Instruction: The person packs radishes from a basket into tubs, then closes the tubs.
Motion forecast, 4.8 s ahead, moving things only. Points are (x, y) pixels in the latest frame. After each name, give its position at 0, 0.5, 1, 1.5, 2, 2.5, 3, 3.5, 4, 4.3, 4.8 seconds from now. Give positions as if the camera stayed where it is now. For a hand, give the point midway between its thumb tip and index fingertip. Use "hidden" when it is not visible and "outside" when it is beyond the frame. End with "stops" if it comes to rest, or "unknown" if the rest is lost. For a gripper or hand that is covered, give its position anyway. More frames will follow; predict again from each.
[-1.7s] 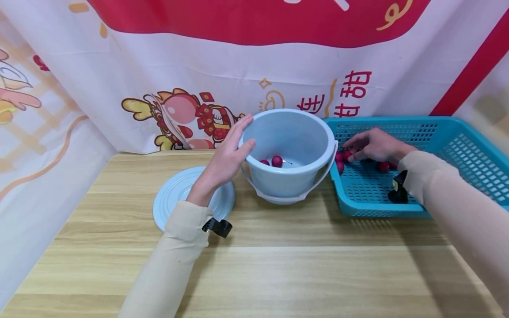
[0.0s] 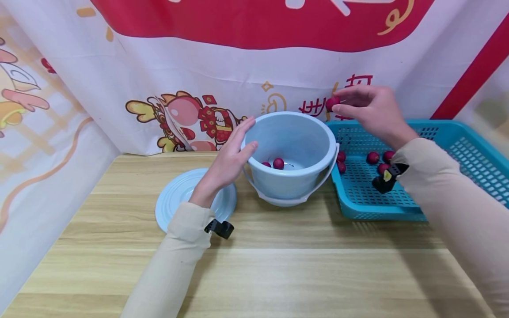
red radish: (332, 104) (299, 110) (287, 121) (287, 128) (286, 131) (286, 132) hidden hidden hidden hidden hidden
right hand: (329, 100) (296, 109) (284, 120) (284, 128) (283, 131) (283, 132) (284, 131) (285, 127) (312, 115) (332, 119) (339, 134)

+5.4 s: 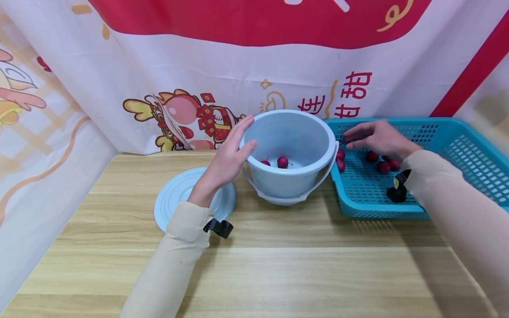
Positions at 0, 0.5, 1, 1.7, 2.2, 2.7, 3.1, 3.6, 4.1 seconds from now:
red radish: (340, 155) (340, 155) (340, 154) (339, 156) (340, 157) (344, 144) (343, 131) (334, 107) (307, 112)
right hand: (340, 140) (338, 148) (337, 152) (336, 154) (334, 155) (338, 143) (340, 128) (331, 105) (304, 111)

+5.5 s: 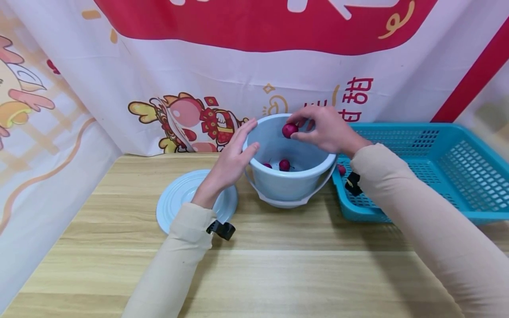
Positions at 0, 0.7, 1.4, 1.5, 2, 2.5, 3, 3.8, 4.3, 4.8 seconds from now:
red radish: (289, 131) (274, 159) stops
red radish: (341, 170) (341, 170) (341, 170) (341, 170) (341, 170) (341, 170) (341, 170) (342, 166) (346, 144) (336, 119)
right hand: (287, 131) (287, 132) (288, 129) (290, 125) (329, 120) (338, 145) (336, 162) (335, 165) (341, 143) (332, 117)

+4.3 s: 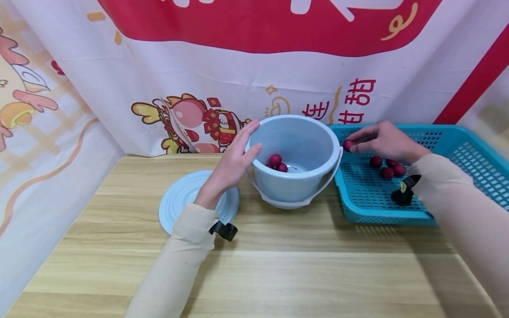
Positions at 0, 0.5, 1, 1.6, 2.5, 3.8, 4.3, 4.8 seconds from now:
red radish: (348, 145) (339, 120) (314, 117) (292, 133) (292, 141) hidden hidden hidden
right hand: (343, 144) (334, 118) (311, 115) (288, 132) (288, 140) (290, 141) (314, 124) (357, 128)

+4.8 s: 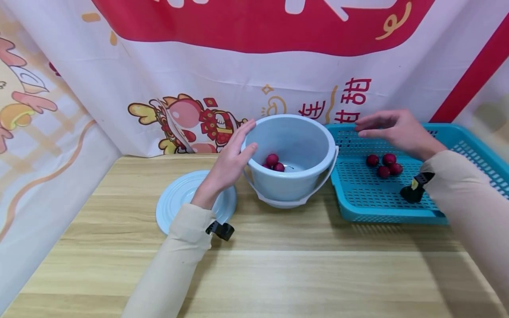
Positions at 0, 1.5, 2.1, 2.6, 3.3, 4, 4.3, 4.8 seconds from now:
red radish: (372, 161) (373, 161) (371, 158) (370, 144) (341, 116) (299, 118) (293, 126) (291, 130)
right hand: (353, 128) (368, 158) (365, 156) (365, 143) (339, 113) (296, 117) (291, 125) (289, 131)

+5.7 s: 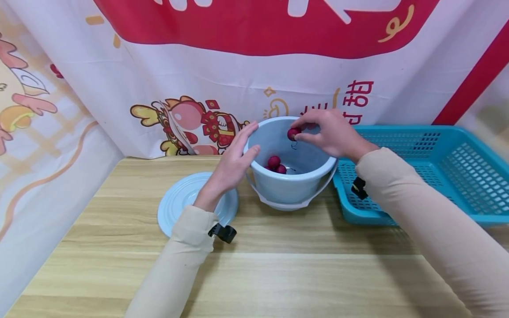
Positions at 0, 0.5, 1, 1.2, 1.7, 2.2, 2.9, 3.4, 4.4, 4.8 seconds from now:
red radish: (398, 171) (398, 171) (398, 171) (398, 171) (398, 171) (398, 171) (398, 171) (398, 171) (397, 165) (393, 149)
right hand: (290, 135) (292, 134) (292, 134) (295, 132) (339, 120) (384, 127) (395, 154) (394, 164) (394, 162) (387, 148)

